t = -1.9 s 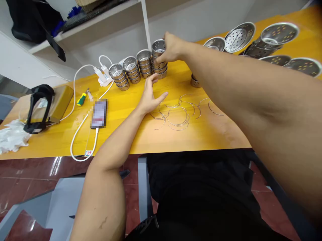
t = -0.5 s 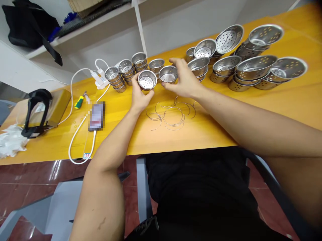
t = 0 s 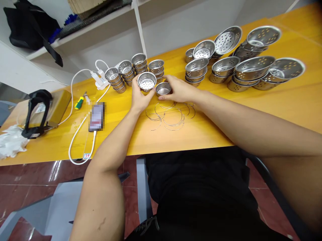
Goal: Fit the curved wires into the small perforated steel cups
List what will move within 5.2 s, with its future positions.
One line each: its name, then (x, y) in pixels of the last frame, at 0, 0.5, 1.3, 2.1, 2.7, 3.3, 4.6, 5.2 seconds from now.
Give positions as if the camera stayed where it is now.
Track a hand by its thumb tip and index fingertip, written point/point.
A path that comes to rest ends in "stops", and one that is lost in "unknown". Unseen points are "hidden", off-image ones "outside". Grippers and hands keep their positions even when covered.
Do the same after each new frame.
small perforated steel cup: (147, 82) (146, 83) (148, 84) (149, 84) (150, 86) (152, 85) (155, 87) (154, 89)
thin curved wire: hidden (204, 105) (165, 108) (164, 108) (170, 85) (173, 78) (172, 78) (169, 81)
left hand: (155, 89)/(141, 76) (154, 88)/(141, 77) (157, 89)/(144, 78) (158, 91)/(146, 77) (159, 93)/(148, 76) (159, 95)/(150, 75) (161, 97)/(152, 76) (164, 99)/(155, 78)
right hand: (158, 99)/(158, 77) (211, 104)/(210, 106) (165, 119)/(164, 111) (166, 110)/(166, 112) (164, 85)/(165, 85) (167, 82)/(170, 80) (167, 82)/(172, 80) (166, 84)/(171, 82)

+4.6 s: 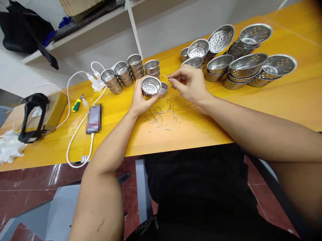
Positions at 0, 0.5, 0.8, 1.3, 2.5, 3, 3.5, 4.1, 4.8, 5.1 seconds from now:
small perforated steel cup: (151, 87) (150, 89) (151, 88) (153, 90) (157, 92) (153, 91) (155, 91) (152, 89) (155, 89) (159, 91)
thin curved wire: (167, 78) (164, 81) (164, 81) (163, 84) (162, 84) (159, 90) (159, 92) (153, 89) (155, 90) (158, 91)
left hand: (157, 98)/(148, 76) (161, 99)/(151, 78) (160, 98)/(151, 76) (159, 102)/(152, 80) (166, 107)/(157, 80) (160, 101)/(157, 83) (163, 102)/(158, 83) (159, 99)/(151, 79) (161, 102)/(154, 79) (165, 105)/(156, 78)
right hand: (162, 82)/(167, 80) (161, 84)/(167, 82) (160, 86)/(165, 84) (160, 88)/(166, 84) (156, 86)/(161, 86) (159, 98)/(159, 93) (157, 99)/(163, 93) (156, 101)/(155, 83) (155, 104)/(151, 94) (157, 107)/(151, 79)

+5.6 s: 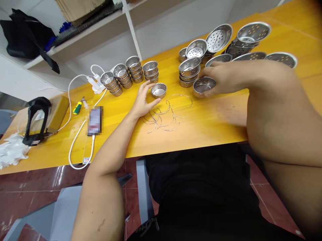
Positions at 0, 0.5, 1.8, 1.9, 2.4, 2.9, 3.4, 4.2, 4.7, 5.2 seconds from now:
small perforated steel cup: (159, 91) (154, 94) (150, 91) (151, 92) (152, 93) (152, 93) (150, 89) (146, 90) (146, 89) (149, 91)
thin curved wire: hidden hidden hidden hidden hidden (161, 111) (158, 109) (160, 107) (161, 85) (167, 79)
left hand: (161, 102)/(155, 86) (157, 101)/(150, 99) (155, 100)/(147, 84) (155, 100)/(148, 84) (155, 100)/(149, 85) (158, 100)/(149, 84) (157, 96)/(146, 81) (157, 96)/(145, 81) (158, 97)/(146, 78) (158, 101)/(149, 81)
right hand: (188, 91)/(190, 76) (194, 84)/(205, 77) (178, 103)/(174, 98) (175, 102)/(174, 98) (171, 104)/(169, 103) (163, 111)/(164, 115) (162, 110)/(162, 111) (162, 108)/(163, 110) (159, 92)/(160, 88) (162, 86)/(166, 81)

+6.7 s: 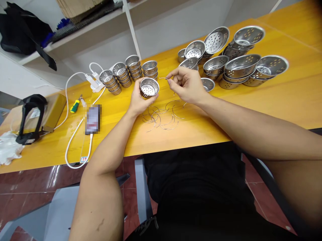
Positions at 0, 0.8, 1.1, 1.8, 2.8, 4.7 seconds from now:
small perforated steel cup: (149, 88) (154, 91) (156, 92) (156, 93) (155, 93) (212, 76)
thin curved wire: (164, 78) (162, 85) (161, 85) (160, 85) (158, 93) hidden
left hand: (156, 98)/(147, 78) (164, 106)/(154, 80) (165, 107)/(156, 82) (163, 105)/(156, 83) (162, 104)/(157, 86) (159, 101)/(152, 80)
right hand: (161, 84)/(166, 81) (155, 89)/(162, 88) (156, 88)/(161, 87) (153, 88)/(159, 87) (151, 99)/(162, 93) (192, 87)/(193, 71)

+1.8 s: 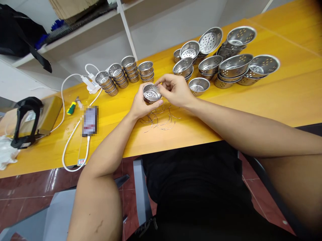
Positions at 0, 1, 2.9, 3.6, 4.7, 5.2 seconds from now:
small perforated steel cup: (152, 94) (151, 94) (206, 76) (200, 82) (202, 80) (202, 80)
small perforated steel cup: (145, 68) (145, 68) (145, 68) (145, 68) (147, 69) (143, 76)
short stack of perforated steel cups: (147, 78) (147, 78) (147, 78) (147, 78) (147, 81) (143, 89)
thin curved wire: (155, 86) (154, 94) hidden hidden hidden hidden
left hand: (159, 105)/(153, 83) (159, 104)/(154, 87) (156, 101)/(149, 80) (154, 101)/(148, 82) (148, 94)/(137, 81) (150, 96)/(142, 82)
right hand: (149, 89)/(155, 88) (147, 100)/(159, 93) (187, 87)/(188, 71) (186, 73)/(191, 69) (147, 73)/(151, 73) (145, 84)/(146, 85)

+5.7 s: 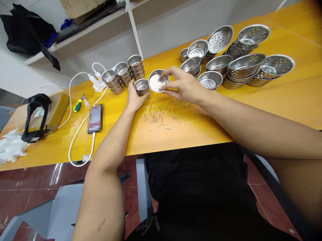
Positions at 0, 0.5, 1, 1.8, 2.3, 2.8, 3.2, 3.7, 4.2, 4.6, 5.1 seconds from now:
small perforated steel cup: (158, 81) (152, 86) (147, 84) (148, 85) (146, 84) (146, 85) (147, 88) (149, 85) (151, 88) (153, 90) (151, 90)
thin curved wire: hidden hidden (156, 114) (157, 113) (158, 103) (161, 82) (165, 75) (164, 74) (160, 81) (160, 82) (156, 88)
left hand: (148, 94)/(135, 78) (158, 98)/(150, 78) (156, 92)/(144, 77) (156, 94)/(145, 77) (155, 92)/(143, 76) (155, 93)/(143, 75) (157, 96)/(145, 78) (156, 95)/(145, 77) (160, 100)/(149, 79) (164, 104)/(154, 80) (158, 100)/(154, 82)
right hand: (162, 93)/(155, 89) (159, 94)/(156, 84) (156, 117)/(155, 114) (157, 111)/(158, 114) (160, 103)/(161, 104) (159, 87)/(161, 84) (162, 81)/(168, 77) (163, 81)/(165, 77) (155, 87)/(158, 85) (154, 88)/(158, 85) (155, 95)/(155, 91)

